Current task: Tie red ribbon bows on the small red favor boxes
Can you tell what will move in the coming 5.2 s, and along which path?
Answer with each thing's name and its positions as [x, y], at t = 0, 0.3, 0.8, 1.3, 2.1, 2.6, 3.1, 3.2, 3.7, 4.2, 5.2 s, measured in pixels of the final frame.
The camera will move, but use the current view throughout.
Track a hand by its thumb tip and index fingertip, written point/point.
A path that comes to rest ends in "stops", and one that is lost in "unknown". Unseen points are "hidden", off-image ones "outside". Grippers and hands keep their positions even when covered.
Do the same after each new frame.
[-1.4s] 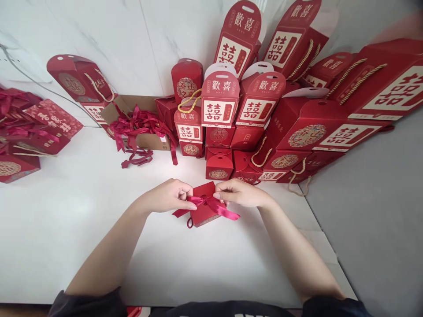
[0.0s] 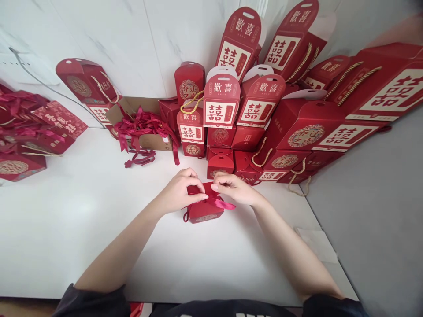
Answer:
small red favor box with tied bow: [204, 205] [205, 208] [205, 196] [204, 196] [203, 203] [124, 189] [34, 166] stops
small red favor box with rounded flaps: [220, 164] [220, 164] [220, 164] [220, 164] [220, 164] [220, 164] [220, 164] [219, 165] [209, 184] [204, 202] [202, 206]
left hand: [209, 196]/[205, 195] [209, 200]/[205, 200] [194, 201]/[191, 200] [204, 196]/[184, 199] [203, 218]/[207, 179] [133, 188]/[128, 171] unknown
right hand: [212, 187]/[222, 195] [208, 188]/[218, 194] [192, 231]/[196, 226] [196, 239]/[187, 223] [241, 228]/[229, 221] [242, 222]/[231, 213] [238, 191]/[232, 185] [229, 174]/[228, 161] [221, 194]/[217, 197] [212, 229]/[219, 224] [213, 222]/[219, 221]

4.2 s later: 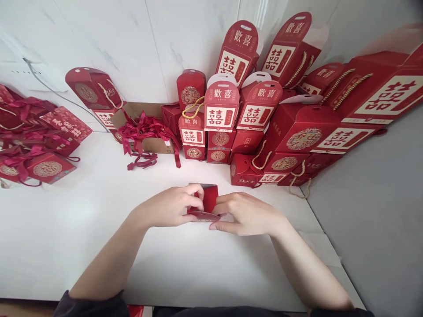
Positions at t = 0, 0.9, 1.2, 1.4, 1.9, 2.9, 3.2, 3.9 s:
left hand: [200, 217]/[201, 218] [193, 221]/[203, 212] [198, 220]/[202, 221] [198, 218]/[200, 222] [198, 208]/[198, 203] [165, 145]/[168, 145] [166, 146]/[168, 144] [168, 152]/[170, 152]
right hand: [214, 230]/[220, 225] [214, 224]/[220, 223] [214, 219]/[221, 223] [213, 215]/[214, 213] [215, 203]/[206, 199] [232, 191]/[228, 191] [233, 192]/[229, 192] [231, 196]/[227, 196]

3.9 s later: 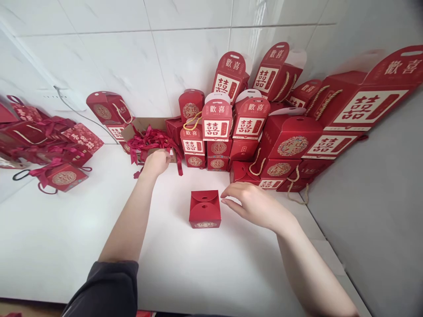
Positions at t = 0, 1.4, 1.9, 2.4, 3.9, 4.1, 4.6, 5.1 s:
red satin ribbon: hidden [210, 200] [205, 219] [271, 207] [254, 244] [255, 244] [213, 225] [210, 220]
left hand: [172, 161]/[173, 161] [203, 212]/[205, 223] unknown
right hand: [227, 199]/[224, 200] [227, 181]/[218, 180] [291, 166]/[283, 155] [343, 165]/[341, 148] [211, 216]/[218, 196] [211, 218]/[214, 199] [207, 197]/[204, 202] [210, 208]/[211, 200]

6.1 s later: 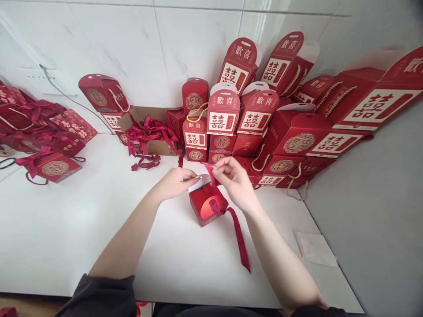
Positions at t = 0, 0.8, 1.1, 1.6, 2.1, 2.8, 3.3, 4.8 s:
small red favor box with rounded flaps: [208, 203] [205, 204] [208, 204] [212, 205] [210, 205] [209, 205] [216, 211] [217, 212]
red satin ribbon: [223, 209] [237, 229] [236, 220] [218, 204] [221, 210] [212, 198] [221, 197] [220, 182]
left hand: [202, 180]/[201, 185] [201, 184]/[200, 188] [202, 180]/[195, 186] [151, 171]/[145, 173] [205, 200]/[200, 194] [184, 193]/[172, 198] [193, 194]/[197, 194] [227, 175]/[224, 178]
right hand: [215, 170]/[218, 169] [202, 183]/[202, 181] [204, 183]/[202, 180] [232, 184]/[230, 185] unknown

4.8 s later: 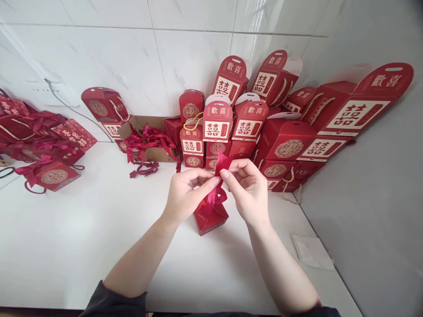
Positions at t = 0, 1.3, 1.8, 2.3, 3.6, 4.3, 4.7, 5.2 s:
red satin ribbon: [215, 187] [221, 180] [218, 178] [220, 177] [220, 199] [248, 202] [230, 207] [217, 198]
left hand: [221, 180]/[219, 183] [208, 216]/[220, 198] [210, 215]/[218, 208] [215, 214]/[219, 211] [218, 216]/[219, 214] stops
right hand: [224, 171]/[227, 169] [227, 164]/[230, 171] [223, 165]/[227, 170] [221, 161]/[226, 169] [222, 197]/[221, 198] [282, 200]/[283, 203] [283, 214]/[279, 211] [217, 201]/[215, 206]

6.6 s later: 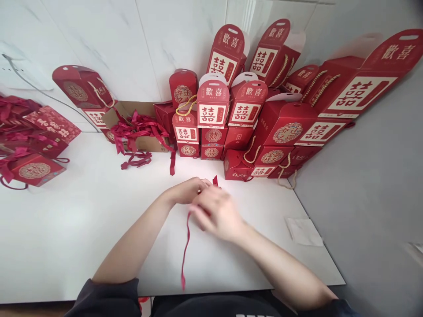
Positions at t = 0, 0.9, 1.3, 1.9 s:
small red favor box with rounded flaps: [204, 210] [210, 209] [215, 208] [208, 206]
red satin ribbon: [189, 229] [204, 211] [218, 212] [205, 214]
left hand: [212, 206]/[210, 207] [212, 205]/[216, 205] [213, 205]/[217, 206] [205, 196]/[208, 198]
right hand: [190, 210]/[192, 211] [226, 217]/[216, 219] [225, 190]/[220, 191] [211, 197]/[207, 196]

